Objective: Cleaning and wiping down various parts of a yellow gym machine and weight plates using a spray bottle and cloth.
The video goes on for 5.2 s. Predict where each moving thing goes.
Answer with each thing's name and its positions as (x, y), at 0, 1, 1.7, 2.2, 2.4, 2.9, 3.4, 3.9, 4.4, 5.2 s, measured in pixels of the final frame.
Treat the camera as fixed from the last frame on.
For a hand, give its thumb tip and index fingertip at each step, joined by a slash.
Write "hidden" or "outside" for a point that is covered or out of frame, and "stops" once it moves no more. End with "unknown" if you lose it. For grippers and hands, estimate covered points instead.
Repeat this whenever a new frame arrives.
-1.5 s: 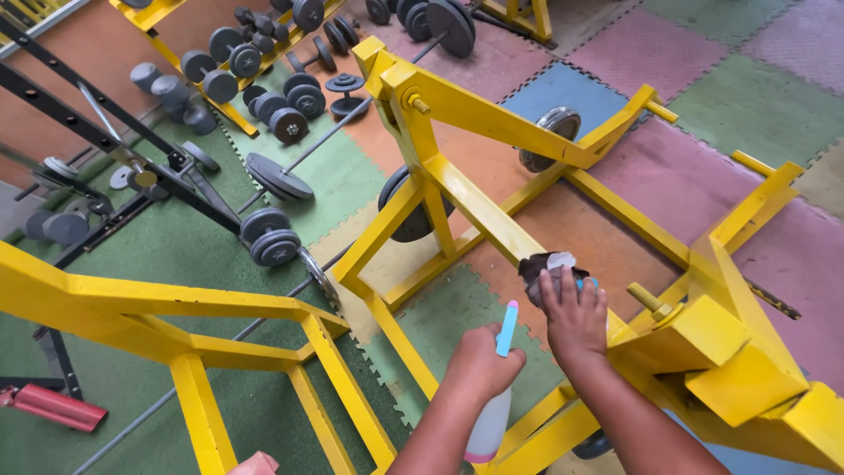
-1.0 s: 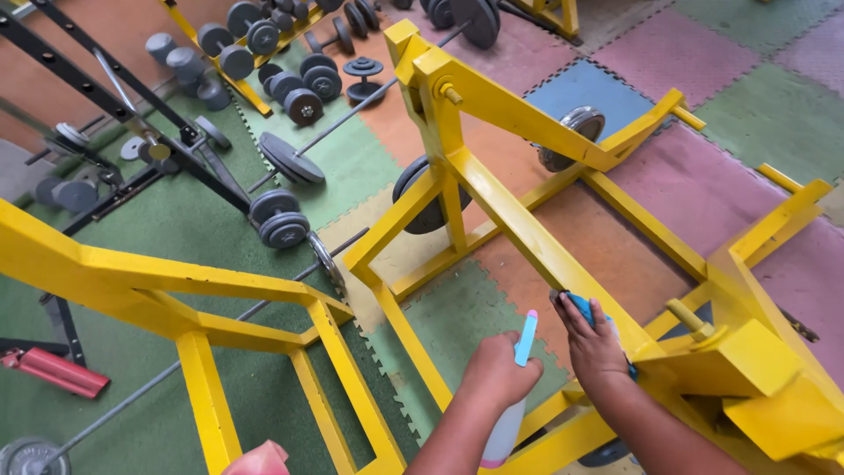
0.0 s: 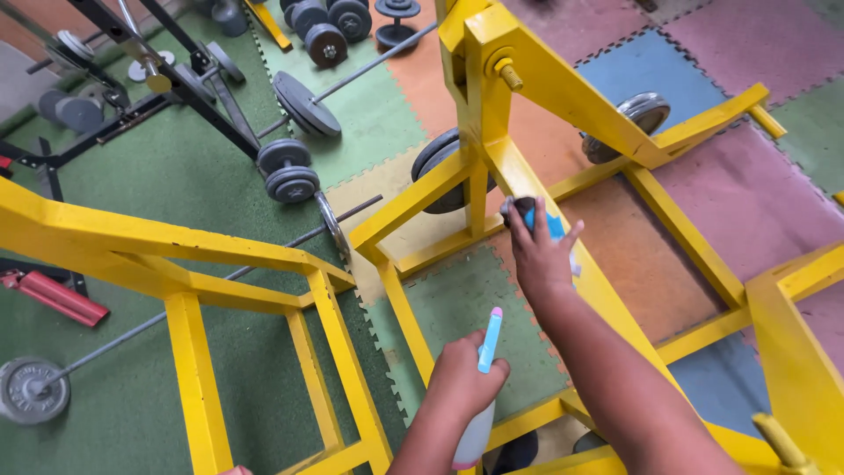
spray bottle with blue trigger: (477, 406) outside outside outside outside outside outside outside outside outside
multicolored cleaning cloth: (538, 226) outside outside (793, 440) (807, 461) outside outside outside outside outside
left hand: (499, 360)/(489, 337) outside outside outside outside outside outside outside outside outside
right hand: (524, 254)/(514, 226) (583, 474)/(579, 446) outside (812, 433)/(789, 411) (835, 452)/(805, 430) outside outside/(826, 467) outside/(735, 462) outside/(816, 458) outside

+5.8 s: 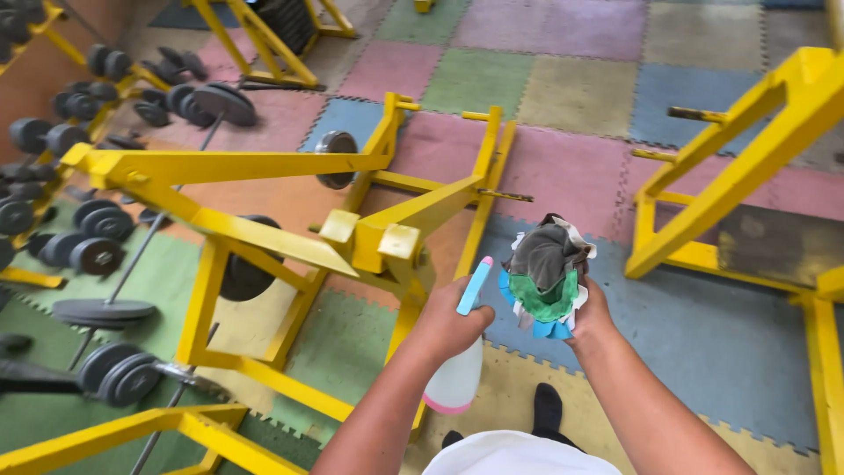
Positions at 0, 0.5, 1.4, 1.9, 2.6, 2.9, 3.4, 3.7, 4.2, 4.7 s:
spray bottle with blue trigger: (459, 351) (533, 308) (505, 291) (491, 269) (497, 243) (497, 236) (497, 226) (498, 222) (501, 221) (513, 213)
multicolored cleaning cloth: (546, 274) (609, 248) (545, 199) (458, 182) (408, 220) (405, 207) (444, 206) (437, 209) (409, 197) (434, 194)
left hand: (488, 309)/(485, 295) (558, 273)/(551, 248) (502, 263)/(479, 247) (486, 245)/(458, 232) (473, 229)/(466, 234) (474, 228)/(467, 232) (477, 217)/(453, 219) (478, 207)/(454, 212) (478, 209)/(453, 211) (494, 195)/(470, 198)
right hand: (568, 258)/(544, 250) (632, 227)/(603, 223) (549, 164)/(521, 173) (460, 165)/(436, 160) (411, 208)/(382, 207) (413, 201)/(383, 193) (442, 197)/(432, 193) (416, 197)/(420, 206) (430, 212)/(403, 193) (451, 212)/(423, 187)

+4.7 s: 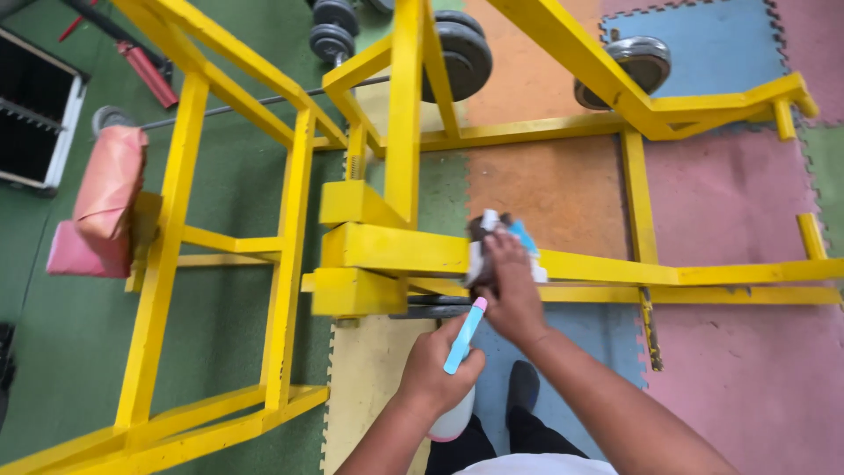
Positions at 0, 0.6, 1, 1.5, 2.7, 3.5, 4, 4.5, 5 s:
spray bottle with blue trigger: (454, 385) (476, 377) (469, 382) (384, 396) (279, 384) (285, 395) (320, 382) (347, 362) (323, 358)
multicolored cleaning cloth: (498, 253) (600, 307) (588, 299) (502, 188) (354, 251) (467, 252) (377, 250) (509, 248) (351, 204)
left hand: (478, 351)/(476, 313) (502, 349)/(502, 314) (494, 350)/(493, 311) (404, 348)/(402, 305) (286, 337)/(294, 298) (297, 349)/(310, 307) (339, 343)/(347, 306) (362, 320)/(366, 287) (331, 313)/(336, 288)
right hand: (486, 284)/(498, 236) (611, 311)/(612, 282) (598, 293)/(603, 259) (514, 216)/(509, 179) (356, 240)/(348, 229) (509, 198)/(485, 198) (390, 242)/(375, 213) (513, 229)/(533, 219) (335, 212)/(327, 169)

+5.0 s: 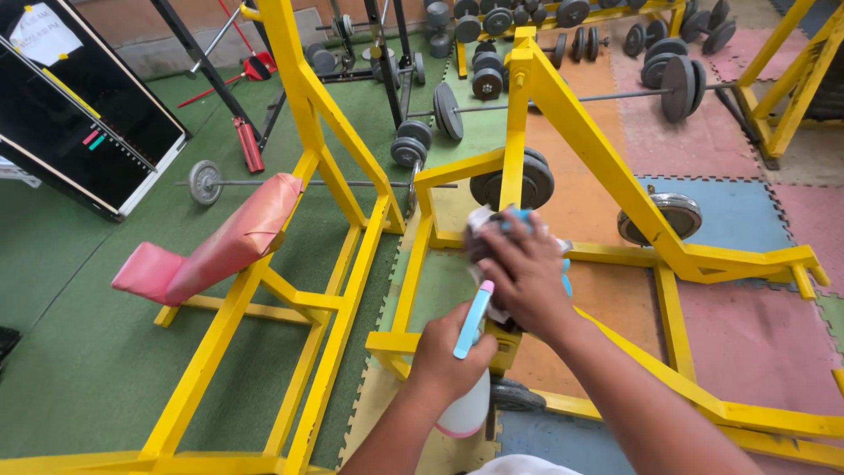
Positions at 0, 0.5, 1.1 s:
spray bottle with blue trigger: (466, 376) (420, 397) (412, 400)
multicolored cleaning cloth: (512, 253) (500, 255) (482, 308)
left hand: (485, 335)/(484, 318) (434, 356)/(436, 326) (430, 358)/(436, 326)
right hand: (498, 257)/(498, 226) (468, 257)/(476, 225) (459, 352)/(451, 326)

